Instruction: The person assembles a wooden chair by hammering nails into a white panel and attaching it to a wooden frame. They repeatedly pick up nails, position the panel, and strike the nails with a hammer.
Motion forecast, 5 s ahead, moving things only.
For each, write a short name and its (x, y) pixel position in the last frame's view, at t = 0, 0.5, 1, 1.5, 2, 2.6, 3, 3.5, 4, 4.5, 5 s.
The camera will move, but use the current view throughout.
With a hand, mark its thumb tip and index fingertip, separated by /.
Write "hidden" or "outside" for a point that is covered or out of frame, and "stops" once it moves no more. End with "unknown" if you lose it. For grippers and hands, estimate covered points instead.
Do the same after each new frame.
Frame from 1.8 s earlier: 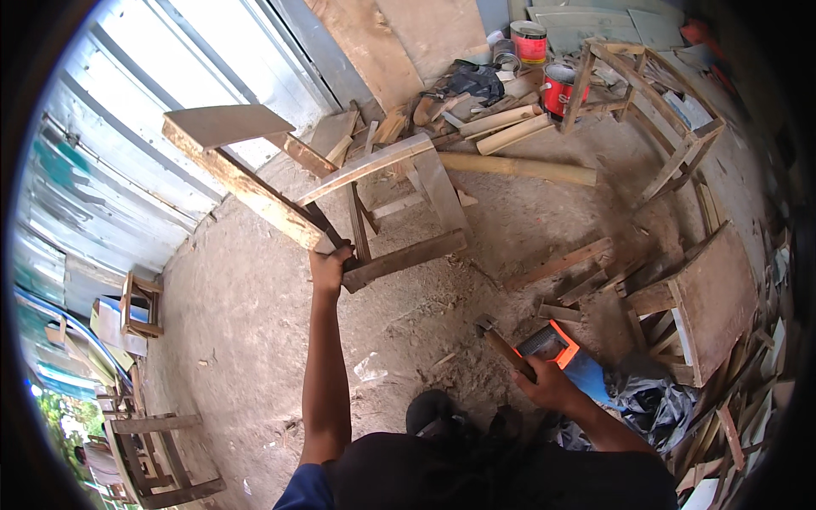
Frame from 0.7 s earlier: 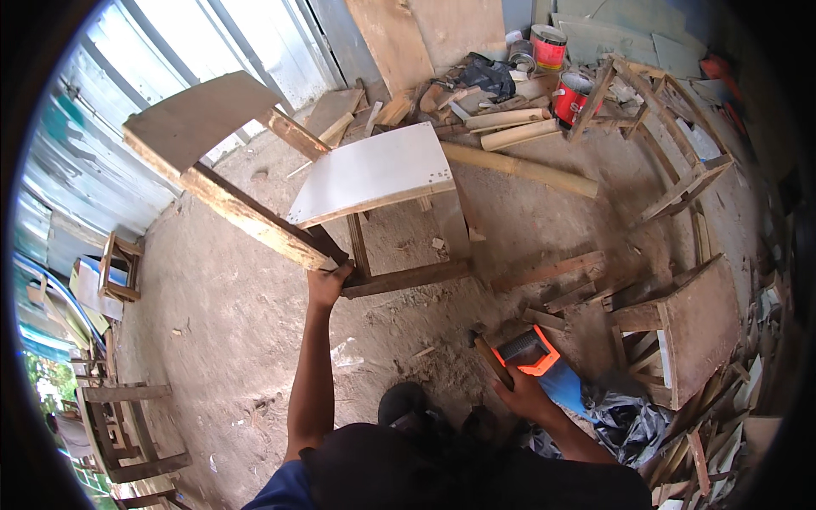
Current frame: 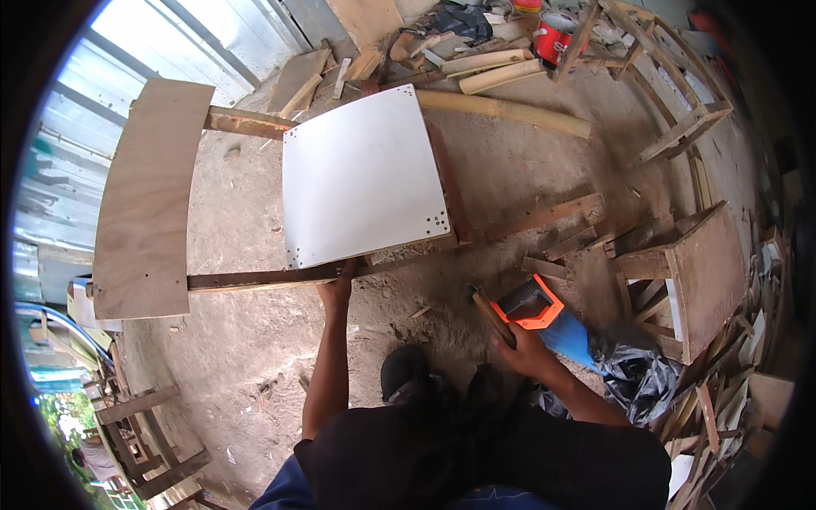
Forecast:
open red paint can with a stick: (555, 40) (555, 40) (555, 40) (555, 40) (555, 40) (550, 33) outside (587, 138) (590, 147) (603, 155) (606, 166)
left hand: (353, 259)/(335, 249) (423, 309)/(421, 302) (455, 242)/(468, 234) (455, 234)/(459, 231) (424, 148)/(417, 121) (429, 154)/(413, 125) (426, 152)/(412, 123) (433, 145)/(421, 121) (423, 147)/(413, 123) (543, 162)/(542, 118) (567, 168)/(574, 124)
right hand: (496, 341)/(500, 324) (496, 338)/(499, 322) (577, 351)/(581, 354) (563, 314)/(569, 315) (542, 183)/(550, 178) (548, 41)/(553, 31) (527, 29)/(524, 21) (594, 171)/(593, 157) (582, 158)/(579, 153) (580, 185)/(582, 182) (605, 198)/(600, 193)

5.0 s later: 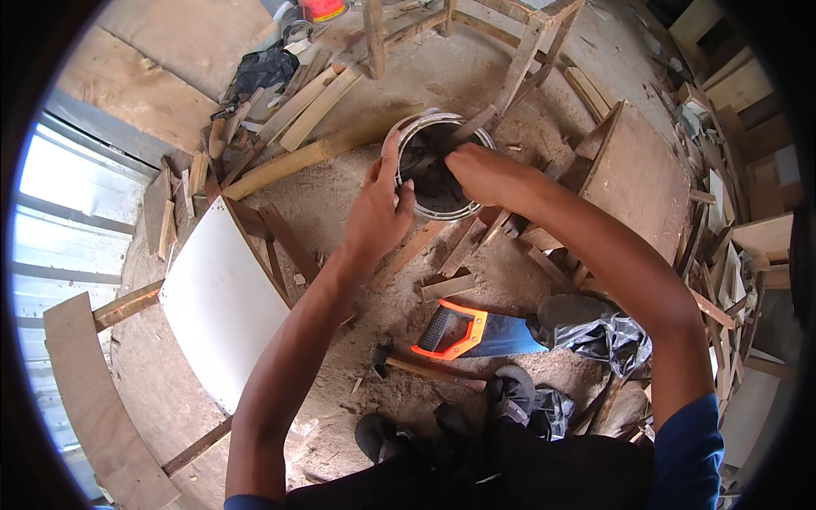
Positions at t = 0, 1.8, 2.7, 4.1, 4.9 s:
open red paint can with a stick: (442, 166) (439, 184) (442, 177) (418, 146) (418, 146)
small metal nails: hidden hidden hidden (408, 172) (280, 337)
left hand: (409, 185)/(392, 131) (406, 214)/(386, 160) (403, 203)/(387, 148) (382, 167)/(382, 130) (293, 332)/(293, 321)
right hand: (475, 184)/(467, 181) (416, 182)/(411, 187) (412, 177)/(411, 177) (449, 174)/(440, 162) (454, 329)/(461, 324)

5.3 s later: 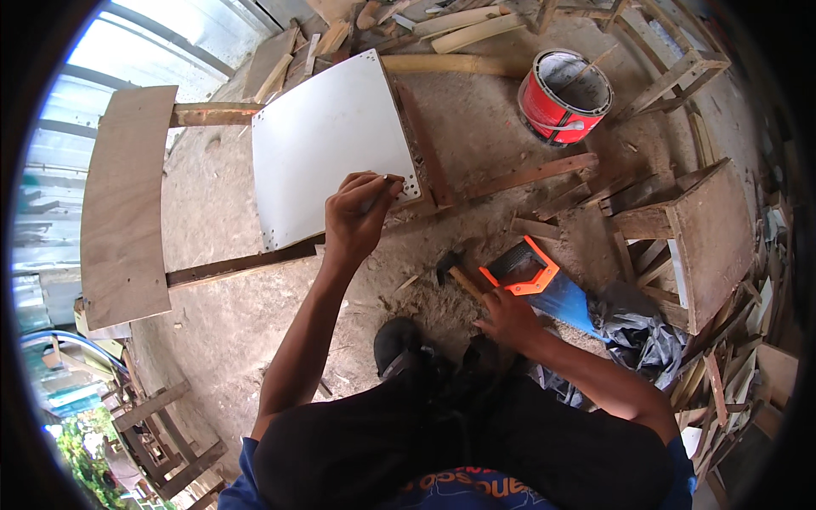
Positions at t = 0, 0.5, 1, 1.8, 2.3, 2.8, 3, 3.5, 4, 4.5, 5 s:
claw hammer with wooden handle: (469, 284) (472, 281) (462, 208) (445, 197) (444, 169) (433, 194) (427, 200) (493, 156) (439, 222) (467, 220) (678, 249)
small metal nails: (394, 178) (393, 181) (403, 188) (411, 185) (407, 185) (406, 188) (406, 188) (406, 188) hidden hidden hidden
left hand: (398, 188)/(398, 180) (398, 189)/(401, 180) (408, 192)/(407, 186) (415, 192)/(415, 187) (410, 193)/(411, 187) (402, 230)/(392, 152) (406, 220)/(386, 141) (375, 196)/(386, 143) stops
right hand: (484, 319)/(487, 296) (495, 310)/(498, 287) (512, 262)/(511, 236) (506, 245)/(508, 210) (505, 236)/(509, 195) (501, 248)/(504, 216) (499, 255)/(498, 218) (509, 260)/(511, 213) (500, 268)/(505, 248) (510, 258)/(518, 246) (591, 309)/(563, 233)

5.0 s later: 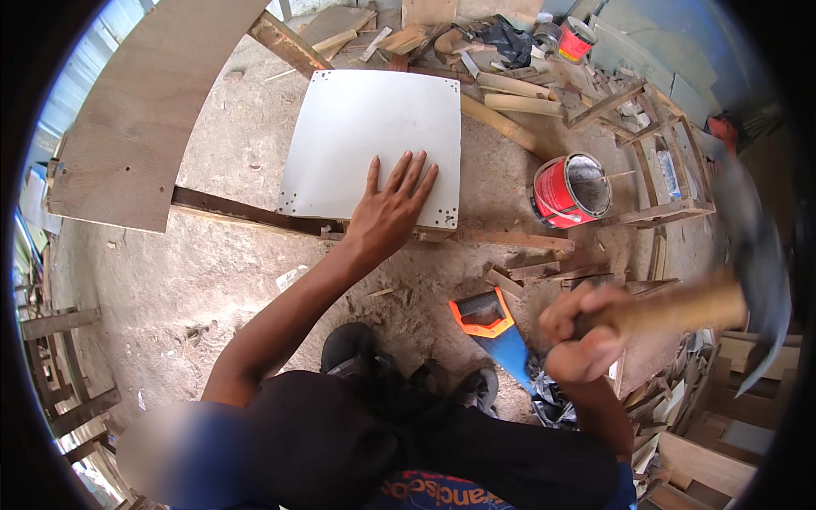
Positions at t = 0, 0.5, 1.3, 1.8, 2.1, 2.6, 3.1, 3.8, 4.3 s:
claw hammer with wooden handle: (682, 306) (493, 264) (480, 261) (520, 240) (500, 245) (491, 301) (433, 335) (457, 338) (457, 338)
left hand: (399, 208)/(433, 166) (409, 208)/(437, 167) (402, 206)/(430, 163) (401, 208)/(430, 166) (400, 204)/(427, 164) (386, 217)/(428, 170) (402, 233)/(432, 177) (418, 236)/(441, 177) (415, 240)/(435, 180)
right hand: (600, 342)/(586, 294) (494, 308)/(493, 309) (494, 308)/(498, 309) (526, 289)/(518, 297) (507, 295)/(506, 298) (490, 336)/(483, 345) (443, 360)/(456, 350) (571, 200)/(569, 195) (553, 197)/(551, 194)

